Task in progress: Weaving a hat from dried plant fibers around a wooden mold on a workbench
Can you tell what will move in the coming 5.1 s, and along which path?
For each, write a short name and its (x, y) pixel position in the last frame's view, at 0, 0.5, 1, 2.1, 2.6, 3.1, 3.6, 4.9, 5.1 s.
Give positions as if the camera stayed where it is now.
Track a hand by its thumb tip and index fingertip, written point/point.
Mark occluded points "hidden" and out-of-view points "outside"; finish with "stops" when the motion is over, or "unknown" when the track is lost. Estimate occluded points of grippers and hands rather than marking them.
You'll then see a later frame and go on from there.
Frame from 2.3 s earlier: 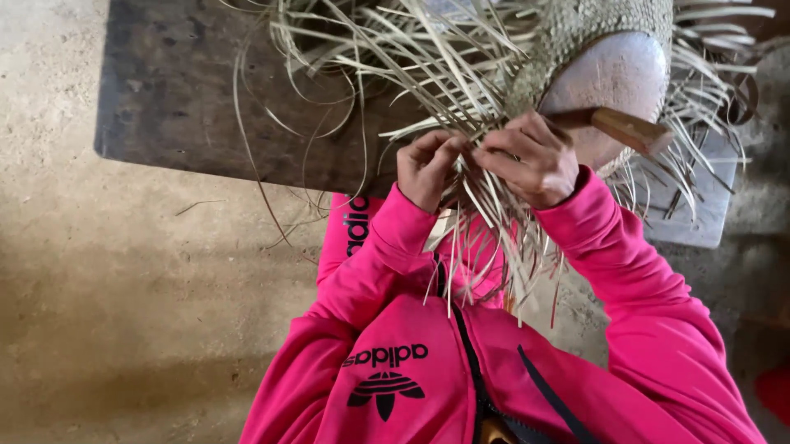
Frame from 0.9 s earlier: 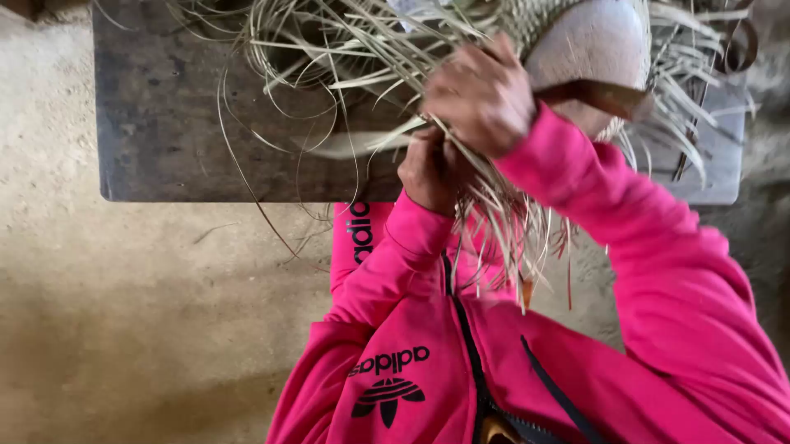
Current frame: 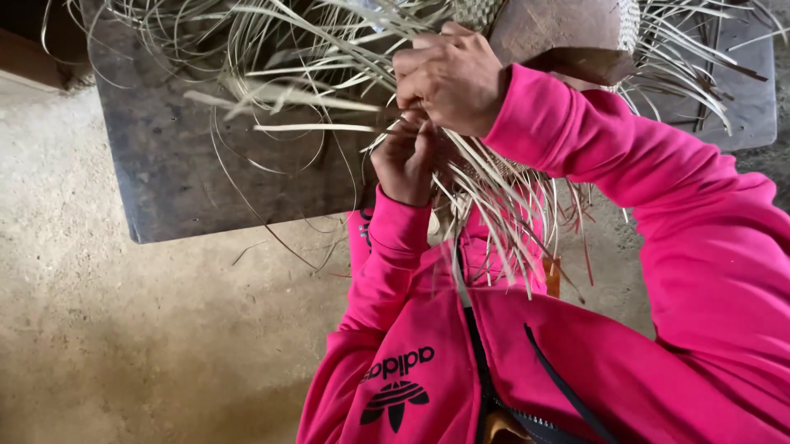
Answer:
woven straw hat: (481, 80) (467, 79) (471, 81) (466, 79) (468, 77) (469, 74) (465, 65) (469, 67) (471, 66)
right hand: (403, 102)/(414, 103) (459, 124)/(442, 150) (437, 99)/(451, 115) (420, 97)/(435, 112) (413, 132)/(417, 120) (422, 115)/(431, 112) (439, 126)/(437, 123) (422, 89)/(426, 95) (424, 106)/(432, 106)

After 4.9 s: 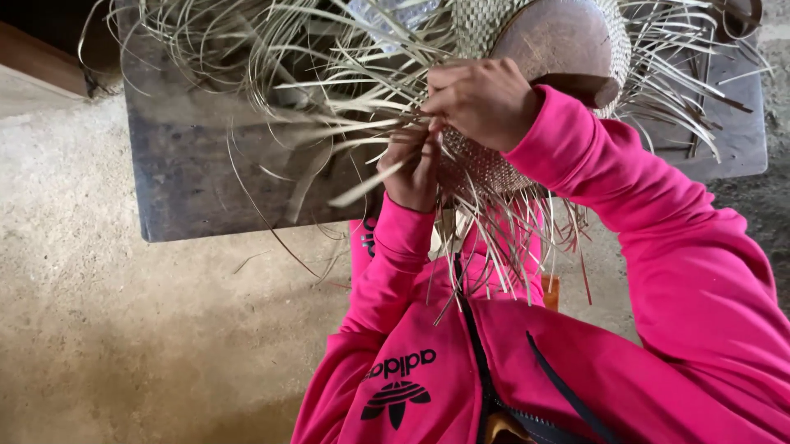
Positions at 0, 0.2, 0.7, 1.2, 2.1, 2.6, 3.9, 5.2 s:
left hand: (429, 137)/(436, 131) (431, 134)/(434, 131) (435, 137)/(435, 124) (438, 123)/(439, 124) (443, 117)/(442, 111) (446, 117)/(447, 127) (445, 118)/(445, 120) (439, 116)/(445, 114)
right hand: (431, 105)/(434, 110) (432, 120)/(440, 120) (413, 91)/(428, 100) (455, 120)/(454, 128) (433, 110)/(438, 101) (417, 88)/(432, 89) (464, 57)/(458, 88) (466, 120)/(459, 127)

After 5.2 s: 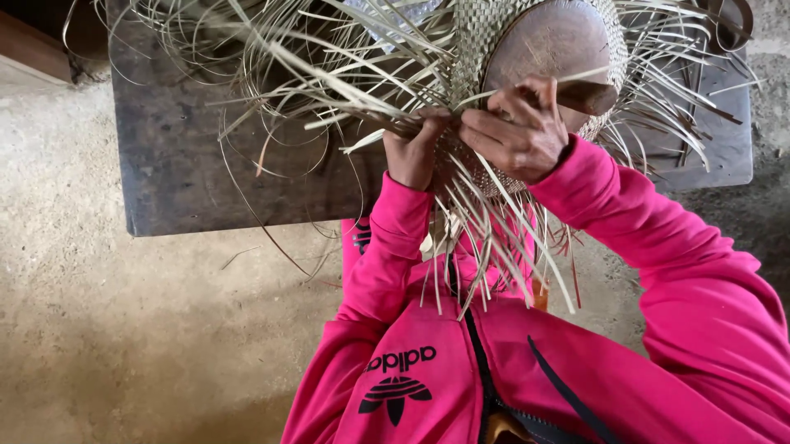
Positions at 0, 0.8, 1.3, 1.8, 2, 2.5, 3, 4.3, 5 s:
woven straw hat: (469, 89) (474, 88) (476, 87) (476, 88) (477, 85) (480, 82) (480, 81) (471, 82) (479, 75)
left hand: (440, 116)/(447, 114) (445, 118)/(449, 117) (448, 117)/(449, 123) (448, 114)/(445, 117) (444, 120)/(450, 112) (447, 125)/(447, 110) (455, 138)/(441, 116) (459, 114)/(449, 110) (417, 137)/(427, 132)
right hand: (469, 121)/(462, 127) (444, 72)/(453, 90) (444, 70)/(449, 96) (464, 78)/(459, 75) (440, 94)/(445, 93) (435, 109)/(435, 100) (437, 107)/(435, 101) (520, 198)/(519, 200) (448, 98)/(458, 110)

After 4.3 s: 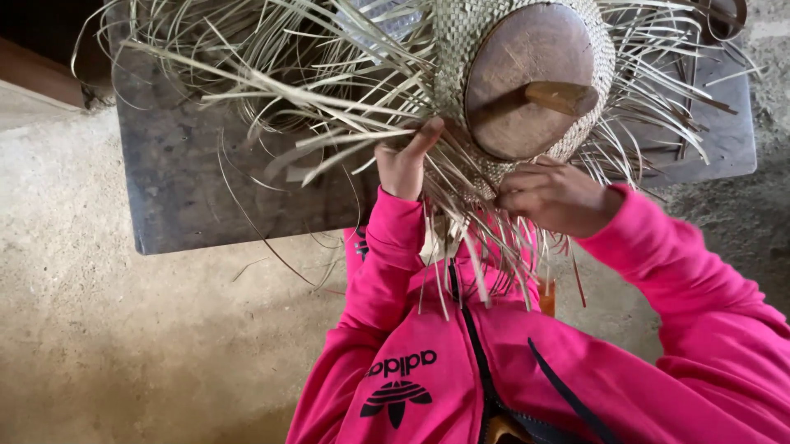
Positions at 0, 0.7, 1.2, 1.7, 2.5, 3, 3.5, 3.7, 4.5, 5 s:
woven straw hat: (454, 92) (462, 85) (454, 94) (454, 85) (453, 108) (454, 111) (454, 112) (458, 118) (461, 124) (452, 115)
wooden hat mold with handle: (530, 81) (530, 81) (530, 81) (530, 81) (530, 81) (530, 81) (530, 81) (516, 92) (506, 92) (526, 80)
left hand: (445, 124)/(435, 120) (407, 147)/(417, 142) (432, 133)/(424, 146) (457, 109)/(436, 110) (423, 172)/(415, 168) (411, 165)/(404, 166) (418, 169)/(420, 176) (415, 171)/(420, 176) (418, 171)/(421, 168) (409, 178)/(409, 186)
right hand: (509, 203)/(508, 205) (430, 110)/(441, 121) (385, 219)/(383, 220) (399, 219)/(404, 222) (415, 199)/(421, 195) (429, 190)/(441, 200) (439, 189)/(443, 186) (485, 139)/(482, 132) (449, 145)/(428, 103) (394, 161)/(400, 157)

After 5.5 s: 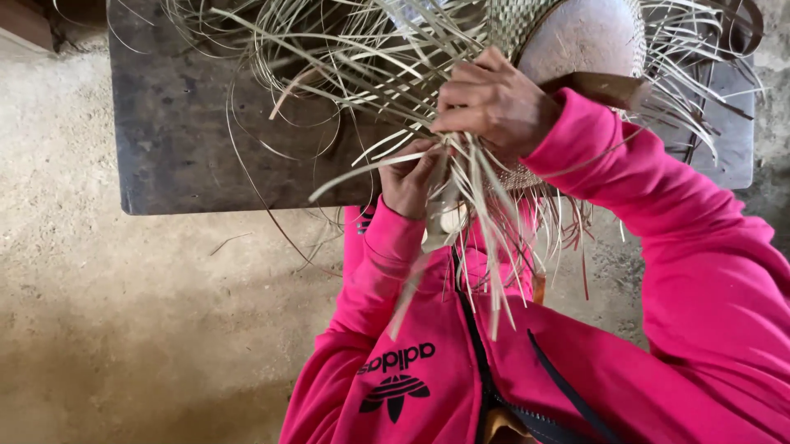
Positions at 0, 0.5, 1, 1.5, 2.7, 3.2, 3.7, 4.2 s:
left hand: (442, 151)/(444, 144) (440, 157)/(448, 149) (441, 156)/(443, 148) (441, 151)/(444, 147) (443, 131)/(444, 143) (444, 134)/(447, 134) (441, 133)/(444, 123) (448, 131)/(449, 138)
right hand: (449, 103)/(431, 126) (458, 132)/(444, 150) (414, 137)/(430, 125) (438, 136)/(446, 135) (481, 125)/(455, 140) (428, 109)/(450, 99) (437, 130)/(463, 117) (434, 119)/(457, 114)

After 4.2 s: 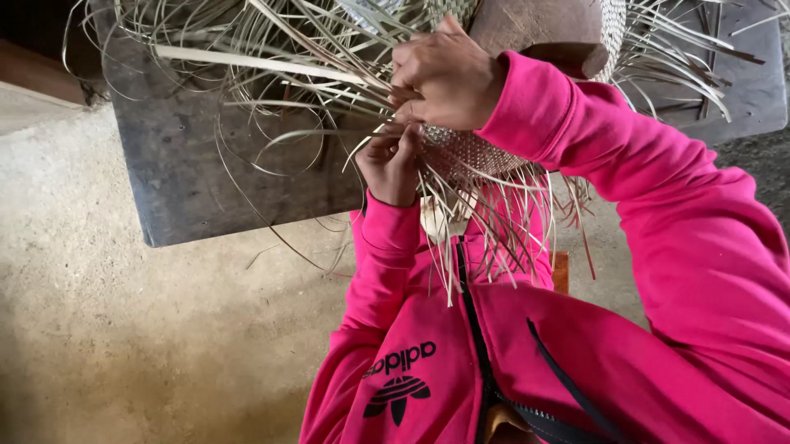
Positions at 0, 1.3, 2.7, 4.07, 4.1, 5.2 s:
woven straw hat: (459, 86) (453, 76) (455, 71) (455, 70) (456, 70) (454, 81)
left hand: (414, 126)/(417, 133) (414, 123)/(415, 114) (402, 122)/(404, 117) (415, 113)/(425, 110) (413, 114)/(422, 107) (421, 103)/(425, 99)
right hand: (397, 117)/(418, 108) (409, 123)/(407, 106) (442, 98)/(424, 122) (414, 99)/(428, 81) (414, 97)/(426, 83) (403, 82)/(414, 70)

